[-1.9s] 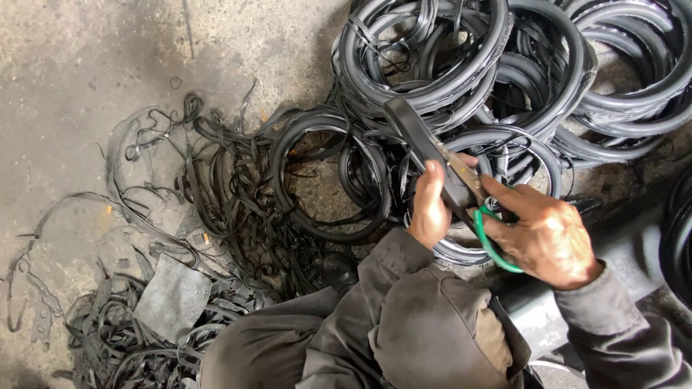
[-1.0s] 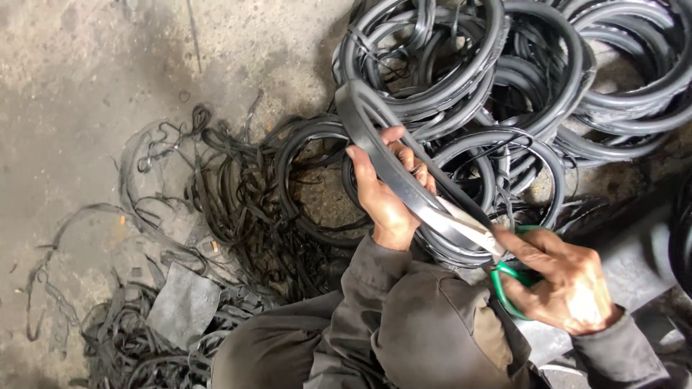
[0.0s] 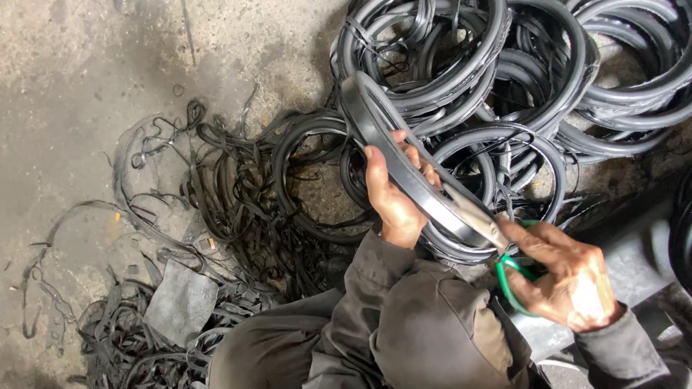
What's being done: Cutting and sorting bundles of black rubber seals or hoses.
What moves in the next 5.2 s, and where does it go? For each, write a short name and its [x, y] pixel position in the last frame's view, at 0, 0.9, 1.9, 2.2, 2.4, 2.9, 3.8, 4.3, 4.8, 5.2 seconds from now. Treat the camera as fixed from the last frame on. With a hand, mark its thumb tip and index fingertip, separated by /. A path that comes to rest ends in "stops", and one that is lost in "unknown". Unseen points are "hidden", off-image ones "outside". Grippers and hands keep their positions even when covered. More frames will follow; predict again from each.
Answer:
green-handled scissors: [502, 244] [476, 232] [467, 212] [471, 204] [484, 217] [502, 249] [489, 246] [481, 239] [478, 216] [490, 235]
black rubber seal ring: [422, 162] [418, 158] [413, 146] [417, 142] [423, 158] [422, 178] [426, 173] [427, 168] [424, 163] [431, 165]
left hand: [364, 152]/[403, 136] [381, 157]/[419, 151] [401, 162]/[433, 154] [413, 165]/[443, 157] [370, 153]/[429, 148] [335, 140]/[392, 137] [356, 147]/[411, 146] [368, 152]/[420, 152] [388, 156]/[432, 153] [384, 154]/[432, 152]
right hand: [505, 267]/[504, 218] [474, 259]/[479, 209] [462, 239]/[472, 194] [467, 232]/[471, 211] [484, 244]/[491, 201] [509, 272]/[510, 226] [487, 272]/[494, 227] [480, 268]/[487, 220] [472, 240]/[487, 196] [486, 252]/[498, 207]

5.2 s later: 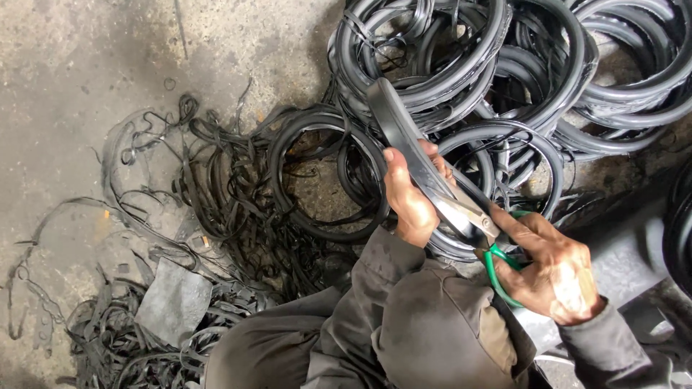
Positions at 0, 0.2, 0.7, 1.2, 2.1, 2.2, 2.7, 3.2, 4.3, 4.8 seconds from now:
green-handled scissors: [490, 233] [483, 228] [479, 217] [486, 200] [500, 245] [497, 244] [487, 229] [503, 256] [528, 225] [540, 225]
black rubber seal ring: [430, 163] [426, 161] [425, 157] [430, 151] [433, 177] [433, 176] [429, 168] [436, 190] [464, 174] [471, 179]
left hand: [382, 152]/[431, 149] [385, 157]/[434, 154] [393, 159]/[440, 156] [422, 163]/[460, 162] [362, 145]/[416, 145] [365, 146]/[417, 146] [377, 146]/[430, 149] [351, 131]/[414, 126] [445, 156]/[475, 154] [461, 159]/[472, 146]
right hand: [486, 250]/[498, 205] [479, 252]/[491, 202] [476, 245]/[488, 195] [487, 229]/[484, 221] [493, 263]/[506, 214] [484, 262]/[502, 213] [486, 258]/[497, 202] [506, 276]/[511, 226] [512, 250]/[538, 196] [508, 257]/[550, 199]

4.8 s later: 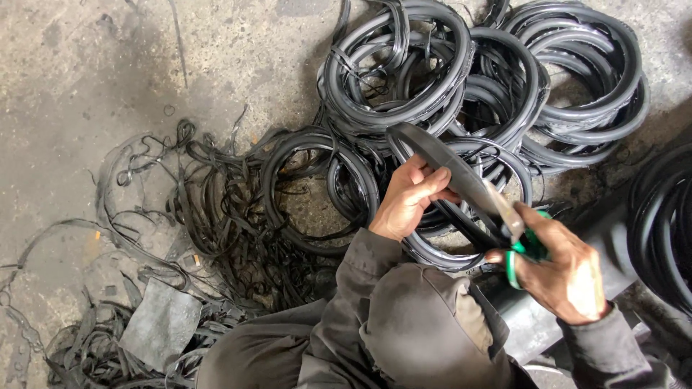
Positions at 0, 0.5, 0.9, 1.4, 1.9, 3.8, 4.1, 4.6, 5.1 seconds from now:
green-handled scissors: [516, 229] [574, 180] [587, 214] [566, 205] [526, 207] [619, 245] [470, 207] [373, 153] [377, 161]
black rubber seal ring: [452, 189] [491, 167] [486, 188] [472, 189] [455, 176] hidden hidden hidden hidden
left hand: [442, 171]/[451, 160] [308, 108]/[327, 117] [376, 124]/[371, 121] [384, 214]/[379, 190] [359, 195]/[349, 176] [338, 185]/[328, 167] [317, 180]/[308, 165] [319, 186]/[307, 167] [325, 176]/[313, 157]
right hand: [490, 261]/[522, 205] [547, 194]/[576, 169] [573, 217]/[553, 206] [561, 206]/[527, 199] [513, 209]/[513, 190] [635, 228]/[630, 223] [453, 216]/[461, 202] [370, 167]/[385, 153] [379, 171]/[388, 156]

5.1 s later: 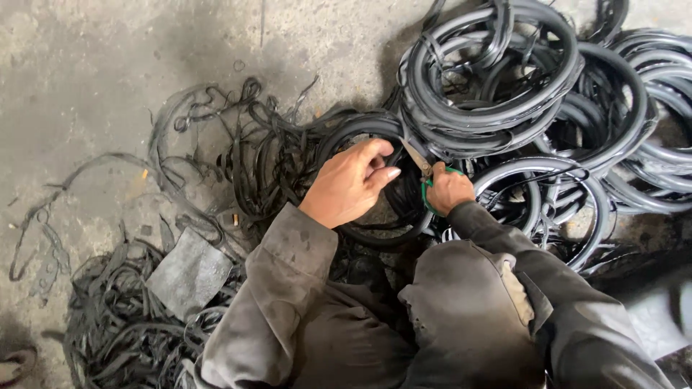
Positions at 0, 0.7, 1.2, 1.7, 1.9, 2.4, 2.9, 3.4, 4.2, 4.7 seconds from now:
green-handled scissors: [427, 173] [431, 178] [508, 195] [525, 214] [524, 209] [530, 210] [518, 206] [540, 178] [463, 181] [496, 198]
black rubber seal ring with ragged edges: [373, 180] [373, 180] [377, 179] [390, 176] [386, 166] [376, 164] [360, 174] [378, 190] [393, 187] [387, 176]
left hand: [395, 174]/[387, 153] [419, 180]/[413, 161] [401, 248]/[388, 236] [386, 226]/[372, 228] [374, 199]/[363, 205] [344, 167]/[354, 182] [338, 159]/[352, 160] [378, 169]/[378, 175] [328, 163]/[351, 152] [328, 139]/[360, 123]
right hand: [427, 183]/[439, 170] [428, 187]/[440, 171] [491, 199]/[511, 190] [504, 218]/[521, 210] [502, 216]/[518, 207] [499, 223]/[515, 209] [506, 225]/[518, 201] [492, 195]/[522, 133] [437, 215]/[429, 174] [478, 228]/[484, 192]

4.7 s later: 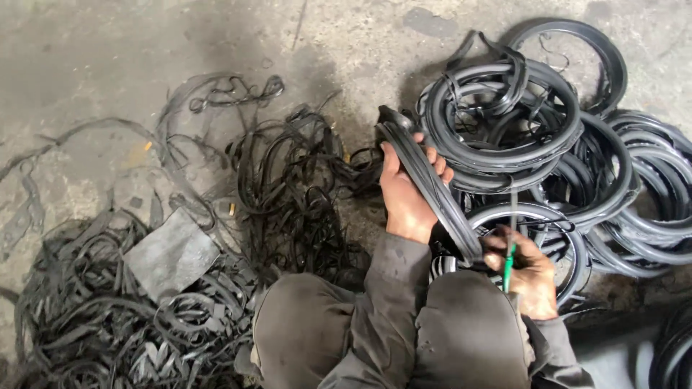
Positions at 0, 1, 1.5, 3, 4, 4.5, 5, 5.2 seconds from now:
green-handled scissors: [511, 238] [486, 202] [502, 193] [491, 219] [490, 228] [487, 225] [492, 226] [496, 232]
black rubber seal ring with ragged edges: [429, 194] [430, 193] [438, 194] [435, 184] [432, 181] stops
left hand: [383, 146]/[421, 139] [427, 170]/[461, 181] [415, 164]/[456, 183] [432, 174]/[464, 175] [408, 151]/[448, 154] [411, 153]/[451, 157] [413, 148]/[456, 155] [414, 149]/[457, 158]
right hand: [489, 262]/[500, 230] [470, 217]/[486, 188] [493, 207]/[504, 179] [485, 240]/[499, 206] [484, 245]/[496, 209] [478, 244]/[495, 209] [479, 243]/[498, 208] [484, 250]/[503, 214]

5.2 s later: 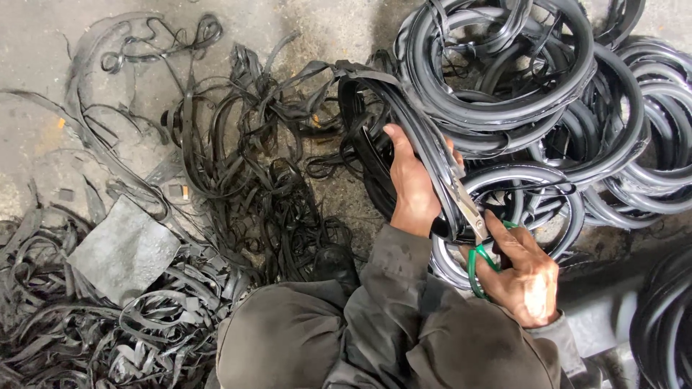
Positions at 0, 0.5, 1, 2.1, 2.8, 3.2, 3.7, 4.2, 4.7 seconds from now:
green-handled scissors: [480, 231] [478, 231] [474, 223] [479, 224] [484, 218] [489, 212] [486, 215] [490, 226] [485, 221]
left hand: [383, 128]/[437, 138] [384, 130]/[437, 137] [385, 136]/[441, 150] [378, 128]/[432, 129] [399, 138]/[445, 133] [408, 140]/[453, 139] [369, 132]/[414, 120] [369, 133]/[415, 121] [377, 139]/[422, 129]
right hand: [465, 251]/[490, 211] [463, 253]/[487, 211] [462, 243]/[486, 201] [470, 254]/[469, 238] [478, 246]/[471, 230] [478, 242]/[477, 225] [497, 248]/[474, 229] [479, 248]/[496, 201] [469, 244]/[493, 198]

